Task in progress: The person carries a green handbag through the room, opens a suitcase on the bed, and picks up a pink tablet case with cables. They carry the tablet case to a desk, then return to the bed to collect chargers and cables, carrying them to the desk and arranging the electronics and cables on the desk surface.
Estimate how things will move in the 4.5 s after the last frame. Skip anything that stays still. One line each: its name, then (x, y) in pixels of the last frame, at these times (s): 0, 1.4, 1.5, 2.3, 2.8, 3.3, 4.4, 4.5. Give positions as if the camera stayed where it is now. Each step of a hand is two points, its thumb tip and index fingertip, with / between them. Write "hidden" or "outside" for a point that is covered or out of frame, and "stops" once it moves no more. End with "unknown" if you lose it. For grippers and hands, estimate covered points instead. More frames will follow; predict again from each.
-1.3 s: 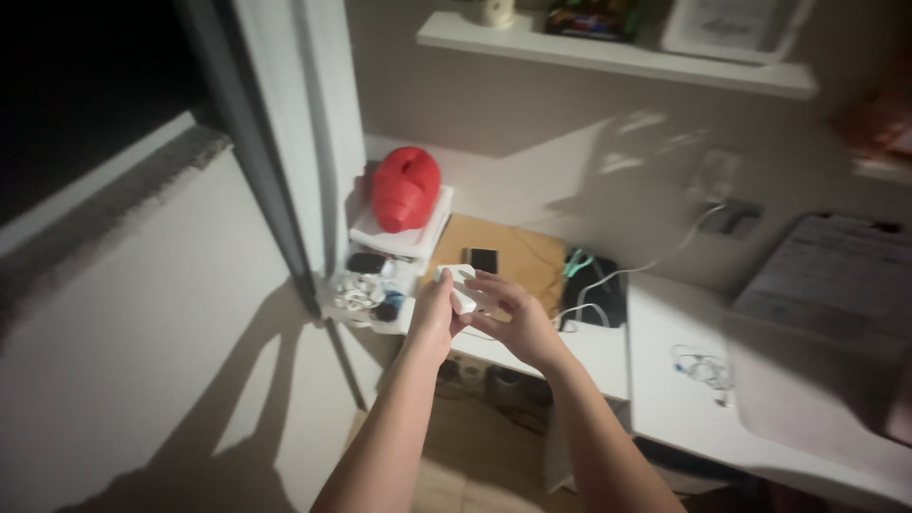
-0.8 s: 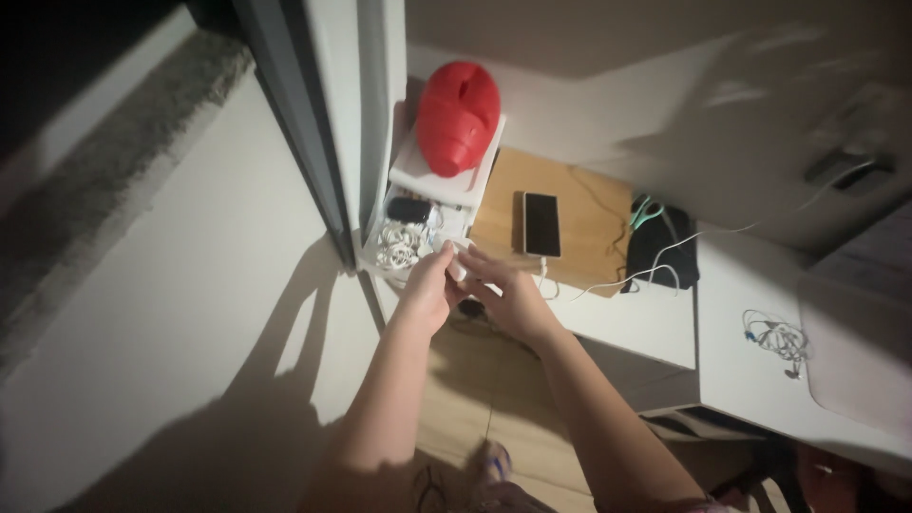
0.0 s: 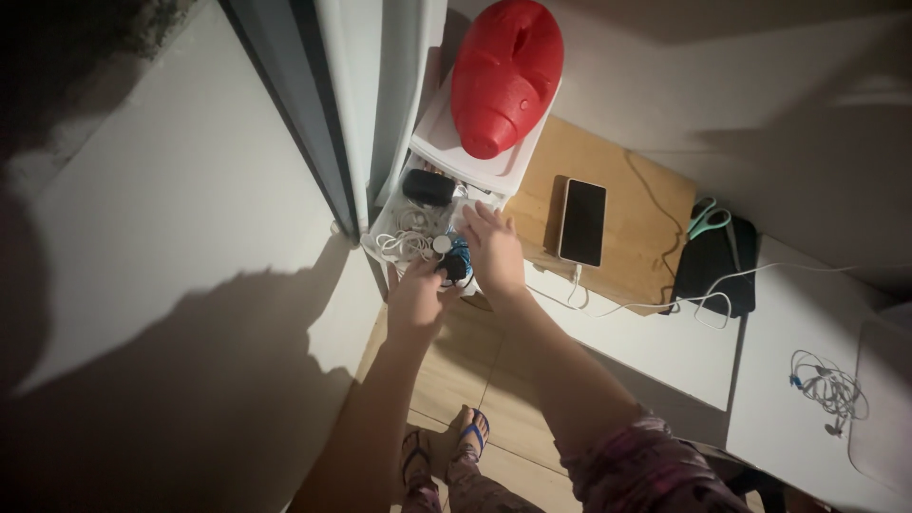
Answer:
white rectangular charger: (467, 217) (482, 202) stops
white wired earphones: (828, 388) (828, 388) (828, 388) (828, 388) (828, 388) (828, 388) (911, 474) outside
left hand: (458, 291)/(449, 280) (470, 292)/(476, 269) (493, 297)/(497, 273) (834, 455)/(825, 418) (868, 497)/(857, 455) (806, 393)/(790, 365) (883, 442)/(884, 436) outside
right hand: (462, 229)/(466, 208) (542, 265)/(544, 244) (569, 288)/(573, 266) outside outside outside outside outside

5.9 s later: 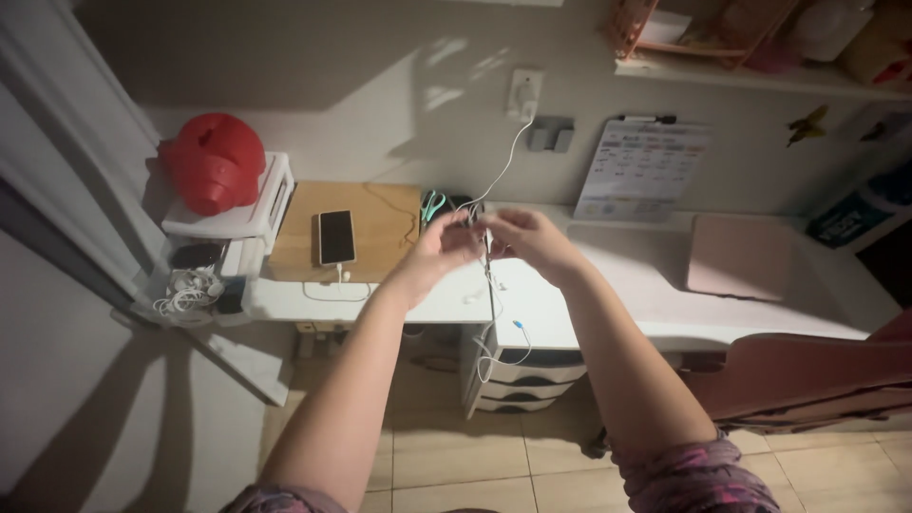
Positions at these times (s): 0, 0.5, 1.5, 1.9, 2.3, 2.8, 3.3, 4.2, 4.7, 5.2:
white wired earphones: (487, 271) (481, 235) (471, 238) (480, 253) (463, 258) (435, 252) (390, 252) (263, 302) (223, 286) (225, 293)
left hand: (475, 244)/(471, 216) (443, 245)/(438, 269) (465, 194)/(485, 196) (478, 224)/(490, 249) (461, 232)/(474, 251) (434, 227)/(443, 248) (377, 206)/(400, 216) (268, 239)/(310, 279) (189, 246)/(221, 281) (201, 266)/(227, 282)
right hand: (490, 218)/(480, 230) (521, 213)/(513, 225) (480, 251)/(476, 272) (488, 221)/(481, 232) (481, 217)/(474, 236) (447, 264)/(444, 274) (401, 301)/(404, 317) (260, 295)/(255, 289) (221, 268)/(214, 272) (231, 284)/(224, 284)

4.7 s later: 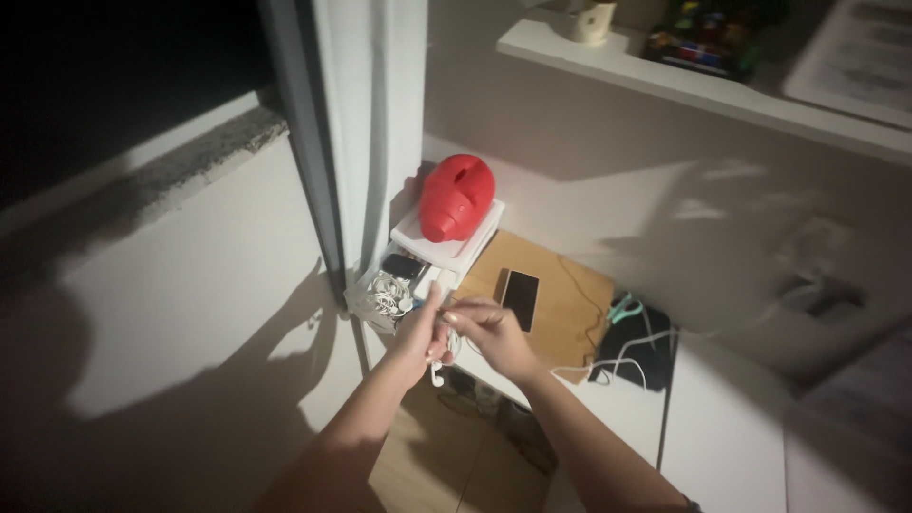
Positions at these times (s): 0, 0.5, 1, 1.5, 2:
white wired earphones: (446, 339) (430, 334) (402, 295) (389, 300) (379, 306)
left hand: (431, 284)/(440, 327) (419, 295)/(433, 320) (389, 265)/(387, 276) (362, 307)/(357, 304) (369, 319)/(374, 315)
right hand: (453, 321)/(443, 321) (437, 324)/(430, 320) (406, 291)/(404, 283) (395, 294)/(398, 287) (381, 300)/(381, 292)

